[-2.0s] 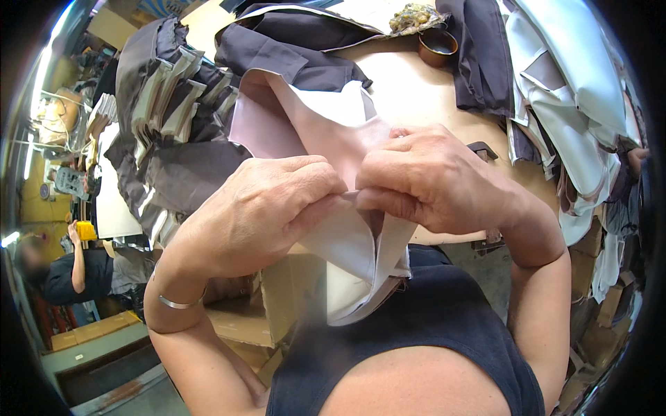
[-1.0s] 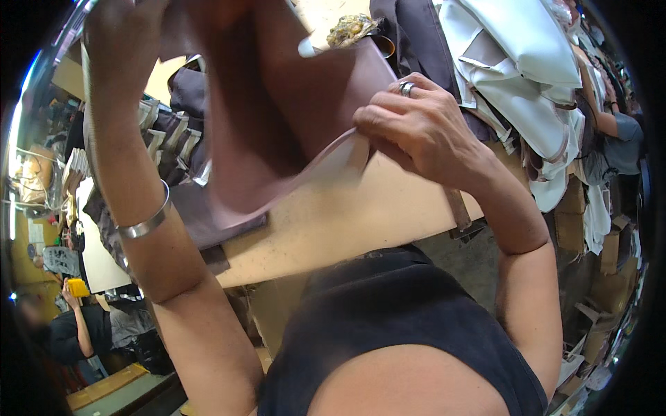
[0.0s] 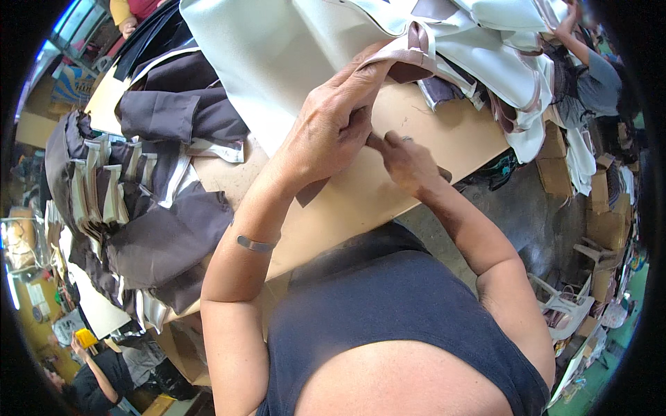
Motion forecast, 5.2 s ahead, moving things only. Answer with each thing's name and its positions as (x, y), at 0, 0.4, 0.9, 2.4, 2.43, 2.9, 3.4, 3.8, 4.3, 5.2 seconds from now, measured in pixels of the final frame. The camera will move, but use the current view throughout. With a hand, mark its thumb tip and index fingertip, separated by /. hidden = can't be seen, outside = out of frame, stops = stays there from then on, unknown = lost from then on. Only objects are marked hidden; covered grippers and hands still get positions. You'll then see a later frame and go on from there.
white leather bag with pink trim: (291, 64) (298, 66) (283, 61) outside outside outside outside stops
wooden-handled hammer: (387, 149) (391, 163) (387, 153) (408, 133) stops
dark bag lining with pink trim: hidden hidden hidden (72, 186) (72, 186) (72, 186) (72, 186) (68, 201) (108, 271) (166, 255)
left hand: (352, 108)/(388, 62) (356, 111)/(391, 66) (362, 108)/(371, 61) (361, 197)/(360, 171) (365, 202)/(364, 177) (277, 239)/(266, 219) (156, 261)/(145, 249) (137, 277)/(128, 266) (124, 285)/(95, 272) (174, 266)/(159, 251)
right hand: (389, 159)/(369, 133) (391, 172)/(374, 153) (394, 161)/(379, 144) (498, 21)/(483, 2) (496, 20)/(482, 2) outside (112, 206)/(97, 214) (53, 198)/(52, 194) (115, 272)/(115, 270) (173, 248)/(171, 243)

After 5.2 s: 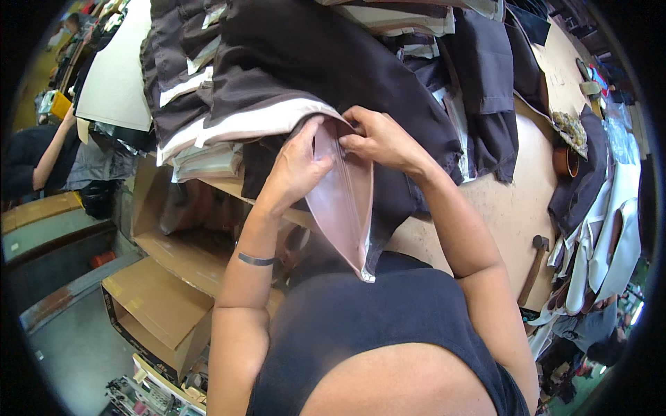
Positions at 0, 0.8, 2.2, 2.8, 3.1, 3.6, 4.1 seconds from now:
dark bag lining with pink trim: (328, 130) (336, 110) (339, 122) (337, 123) (340, 122) (337, 126) (340, 132)
left hand: (332, 156)/(325, 118) (292, 157)/(304, 105) (345, 196)/(347, 175) (335, 175)/(339, 176) (338, 189)/(341, 179) (333, 182)/(341, 169) (353, 196)/(350, 197)
right hand: (355, 140)/(345, 127) (378, 52)/(382, 49) (375, 183)/(370, 169) (374, 172)/(369, 182) (369, 177)/(367, 187) (380, 171)/(373, 181) (379, 181)/(371, 192)

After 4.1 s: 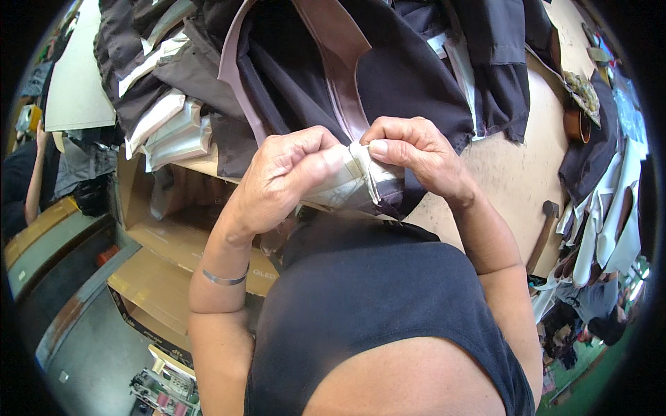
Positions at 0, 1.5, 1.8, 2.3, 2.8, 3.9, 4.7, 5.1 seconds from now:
dark bag lining with pink trim: (317, 88) (326, 114) (325, 101) (323, 100) (324, 90) (313, 98) (317, 105) (311, 105)
left hand: (340, 168)/(338, 168) (337, 221)/(339, 201) (332, 191)/(332, 180) (348, 177)/(346, 166) (338, 156)/(337, 165) (312, 202)/(307, 182) (309, 191)/(318, 196) (307, 178)/(306, 171)
right hand: (373, 146)/(364, 159) (383, 214)/(385, 197) (379, 203)/(368, 187) (373, 187)/(368, 167) (375, 184)/(355, 170) (363, 180)/(355, 169) (356, 196)/(333, 180) (338, 195)/(332, 182)

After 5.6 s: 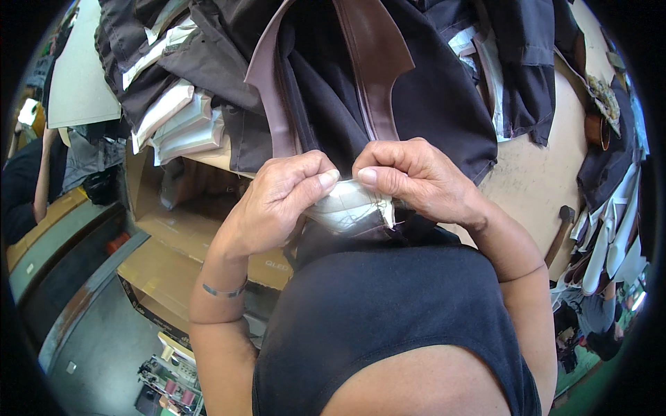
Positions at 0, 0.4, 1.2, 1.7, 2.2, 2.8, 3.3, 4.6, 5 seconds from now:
dark bag lining with pink trim: (333, 99) (336, 105) (336, 111) (338, 110) (340, 114) (342, 115) (344, 113) (343, 115) (339, 116)
left hand: (332, 179)/(329, 191) (354, 212)/(359, 188) (355, 226)/(358, 204) (354, 211)/(366, 191) (351, 221)/(370, 194) (345, 220)/(367, 194) (360, 212)/(376, 192) (358, 205)/(361, 180) (355, 193)/(365, 179)
right hand: (358, 182)/(358, 192) (365, 175)/(364, 197) (370, 197)/(372, 215) (387, 218)/(370, 206) (390, 227)/(376, 214) (388, 228)/(373, 215) (391, 225)/(371, 209) (390, 217)/(374, 205) (387, 212)/(372, 202)

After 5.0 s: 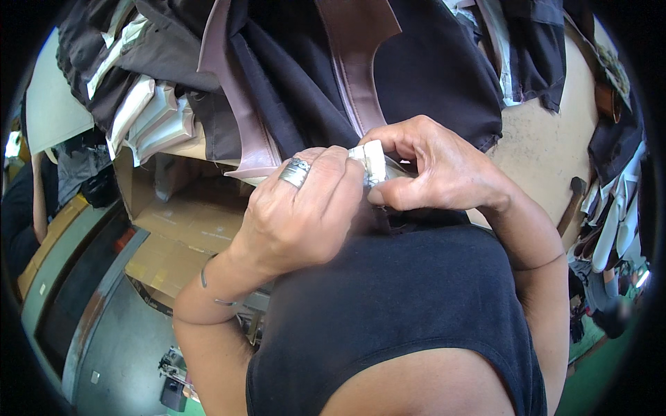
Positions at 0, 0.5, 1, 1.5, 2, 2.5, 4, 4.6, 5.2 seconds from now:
dark bag lining with pink trim: (312, 85) (313, 85) (311, 87) (313, 90) (316, 92) (320, 91) (551, 180) (544, 150) (542, 162)
left hand: (341, 175)/(351, 159) (341, 179)/(356, 156) (355, 192)/(358, 164) (361, 211)/(360, 184) (373, 231)/(361, 203) (368, 219)/(377, 195) (516, 253)/(527, 223) (525, 203)/(533, 179) (534, 227)/(544, 201)
right hand: (381, 196)/(363, 183) (376, 196)/(362, 187) (374, 160)/(370, 183) (371, 171)/(377, 195) (376, 195)/(384, 209) (381, 186)/(380, 202) (554, 226)/(565, 200) (579, 184)/(583, 180) (575, 197)/(578, 194)

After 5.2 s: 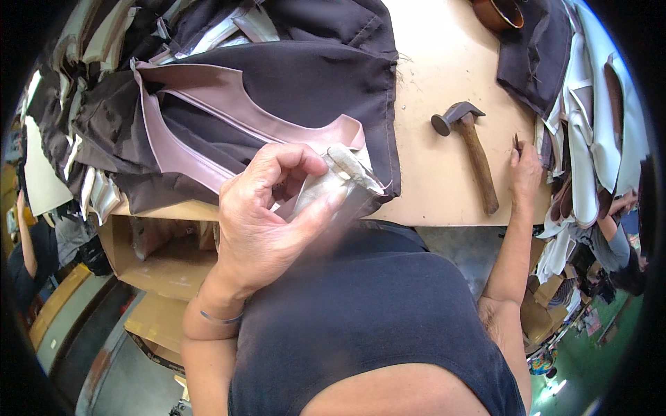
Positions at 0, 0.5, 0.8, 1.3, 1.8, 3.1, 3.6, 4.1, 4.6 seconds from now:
dark bag lining with pink trim: (260, 125) (271, 122) (268, 118) (276, 119) (255, 133) (265, 137) (266, 134) (260, 136) (269, 126)
black thread snips: (517, 145) (428, 185) (401, 176) (414, 145) (362, 149) (417, 184) (386, 200) (379, 244) (454, 179)
left hand: (326, 198)/(312, 161) (343, 177)/(339, 152) (346, 173)/(342, 144) (353, 185)/(348, 160) (310, 204)/(308, 195) (344, 194)/(339, 155) (368, 205)/(361, 145) (349, 183)/(338, 152) (337, 153)/(350, 135)
right hand: (519, 151)/(522, 145) (436, 203)/(426, 165) (410, 193)/(407, 148) (385, 166)/(382, 165) (337, 185)/(337, 190) (382, 180)/(382, 167) (387, 194)/(391, 178) (377, 210)/(376, 195) (414, 178)/(420, 155)

